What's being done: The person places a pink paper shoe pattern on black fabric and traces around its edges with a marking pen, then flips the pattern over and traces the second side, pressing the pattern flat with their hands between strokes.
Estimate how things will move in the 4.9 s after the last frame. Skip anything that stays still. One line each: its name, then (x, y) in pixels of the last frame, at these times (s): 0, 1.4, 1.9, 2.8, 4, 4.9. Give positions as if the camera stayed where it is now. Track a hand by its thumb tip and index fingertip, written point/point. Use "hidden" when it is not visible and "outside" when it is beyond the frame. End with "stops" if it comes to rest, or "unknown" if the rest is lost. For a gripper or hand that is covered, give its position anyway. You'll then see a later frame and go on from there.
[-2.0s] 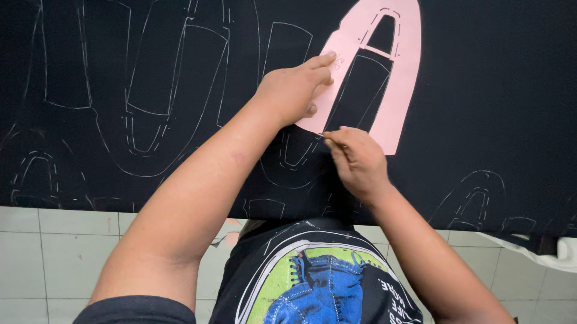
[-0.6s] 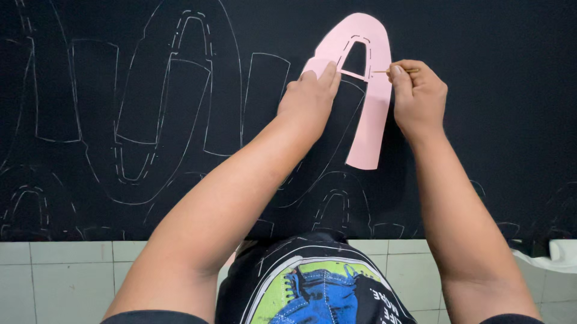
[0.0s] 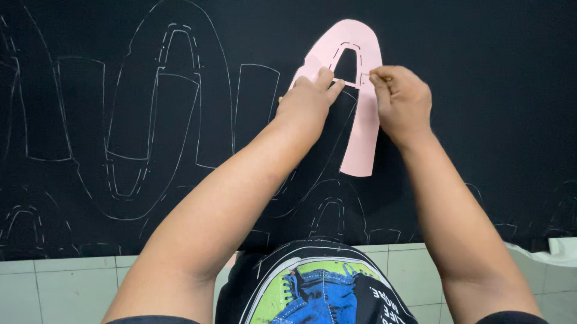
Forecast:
thin gold marking pen: (371, 75) (376, 43) (368, 37) (351, 42) (335, 63) (329, 69)
left hand: (309, 116)/(342, 81) (310, 118)/(344, 84) (307, 119)/(344, 84) (311, 111)/(331, 82) (301, 109)/(315, 92) (302, 108)/(312, 93)
right hand: (374, 76)/(375, 75) (374, 35)/(375, 37) (373, 31)/(371, 34) (355, 35)/(356, 36) (334, 60)/(337, 59) (338, 68)/(335, 65)

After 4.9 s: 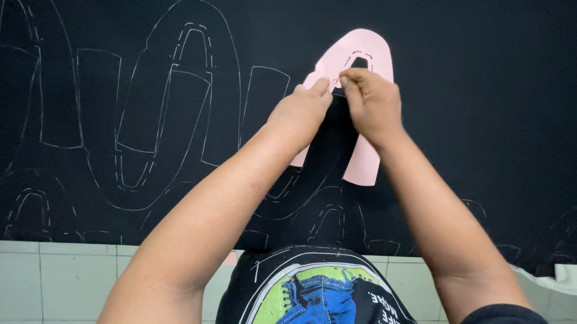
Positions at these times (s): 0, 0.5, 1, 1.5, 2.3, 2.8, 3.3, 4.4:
pink U-shaped paper shoe pattern: (373, 97) (373, 97) (373, 97) (376, 103) (448, 174) (436, 186) (428, 182) (435, 190)
thin gold marking pen: (340, 79) (401, 96) (393, 95) hidden hidden (449, 186) (489, 141) (491, 133)
left hand: (310, 116)/(322, 102) (306, 120)/(348, 85) (310, 115)/(349, 84) (293, 132)/(311, 91) (281, 191)/(271, 168) (366, 213)/(359, 171) (374, 221)/(362, 174) (375, 226)/(364, 179)
right hand: (349, 79)/(346, 76) (406, 93)/(399, 91) (394, 88)/(389, 88) (387, 102)/(386, 96) (453, 182)/(481, 161) (437, 190)/(455, 154) (464, 142)/(495, 117) (460, 143)/(484, 118)

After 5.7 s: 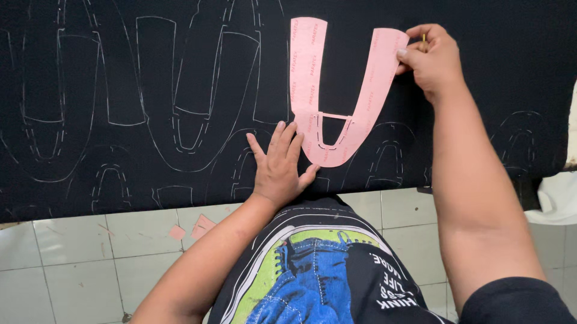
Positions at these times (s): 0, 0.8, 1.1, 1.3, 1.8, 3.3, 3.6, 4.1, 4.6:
thin gold marking pen: (424, 40) (421, 43) (421, 44) (421, 43) (420, 41) (417, 47) stops

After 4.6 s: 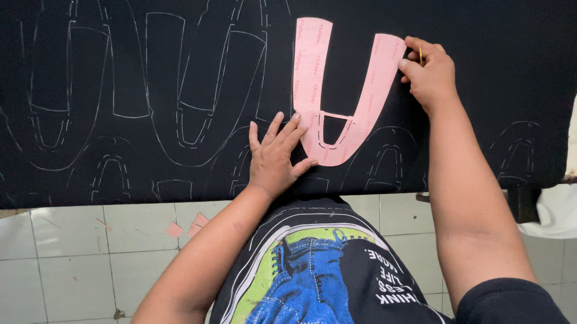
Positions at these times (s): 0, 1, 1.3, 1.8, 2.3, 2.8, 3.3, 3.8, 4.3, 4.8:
thin gold marking pen: (421, 55) (422, 56) (421, 55) (362, 94) (300, 136) (300, 110) (297, 96) (301, 38) (304, 13) (334, 17)
left hand: (315, 163)/(304, 127) (315, 162)/(306, 126) (316, 162)/(307, 127) (320, 158)/(316, 131) (318, 162)/(316, 149) (317, 161)/(318, 144) (316, 139)/(320, 128) (317, 121)/(314, 88) (311, 123)/(311, 79) (312, 118)/(313, 77)
right hand: (401, 65)/(405, 41) (401, 66)/(407, 42) (400, 65)/(405, 41) (330, 96)/(329, 94) (298, 134)/(300, 135) (300, 109)/(303, 110) (297, 97)/(302, 96) (297, 33)/(302, 33) (299, 1)/(302, 2) (332, 8)/(334, 8)

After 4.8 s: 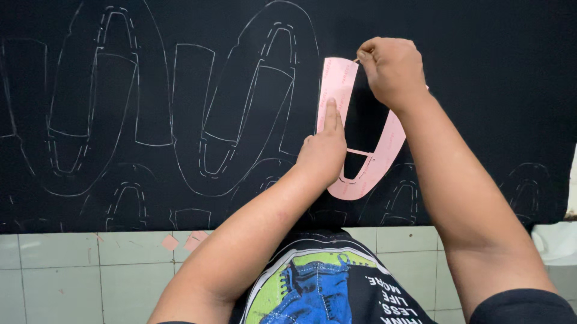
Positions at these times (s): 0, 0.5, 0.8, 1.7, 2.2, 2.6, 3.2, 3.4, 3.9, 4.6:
thin gold marking pen: (360, 59) (362, 72) (349, 145) (352, 148) (352, 151) (348, 176) (373, 154) (370, 161) (381, 153) (401, 99)
left hand: (329, 150)/(332, 110) (324, 153)/(332, 112) (324, 155)/(332, 112) (327, 159)/(332, 107) (329, 168)/(331, 108) (330, 167)/(330, 108) (330, 168)/(330, 108) (329, 169)/(330, 109) (329, 166)/(330, 110) (343, 147)/(364, 119)
right hand: (358, 51)/(360, 51) (366, 70)/(366, 70) (355, 142)/(354, 141) (361, 149)/(358, 144) (360, 155)/(358, 150) (354, 178)/(349, 176) (373, 156)/(373, 155) (372, 164)/(373, 162) (384, 154)/(382, 151) (403, 95)/(402, 96)

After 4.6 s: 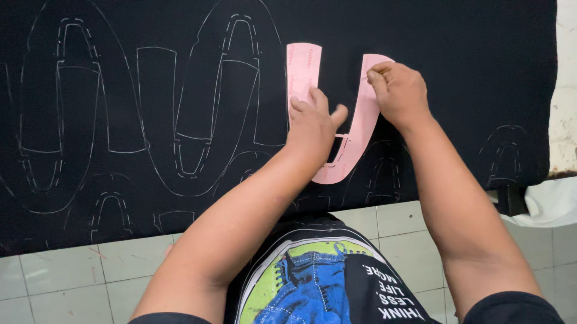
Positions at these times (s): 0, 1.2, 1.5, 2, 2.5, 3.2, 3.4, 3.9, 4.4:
thin gold marking pen: (370, 77) (406, 56) (384, 104) (357, 170) (312, 178) (334, 158) (332, 165) (328, 169) (337, 166)
left hand: (321, 132)/(337, 102) (327, 144)/(355, 110) (319, 155)/(356, 112) (318, 132)/(347, 101) (300, 130)/(311, 106) (304, 149)/(309, 107) (306, 151)/(310, 107) (309, 158)/(312, 103) (309, 157)/(313, 102)
right hand: (371, 73)/(371, 74) (405, 50)/(402, 54) (391, 103)/(388, 103) (360, 175)/(359, 169) (313, 185)/(313, 180) (341, 157)/(339, 155) (335, 168)/(333, 165) (331, 174)/(330, 169) (339, 170)/(337, 167)

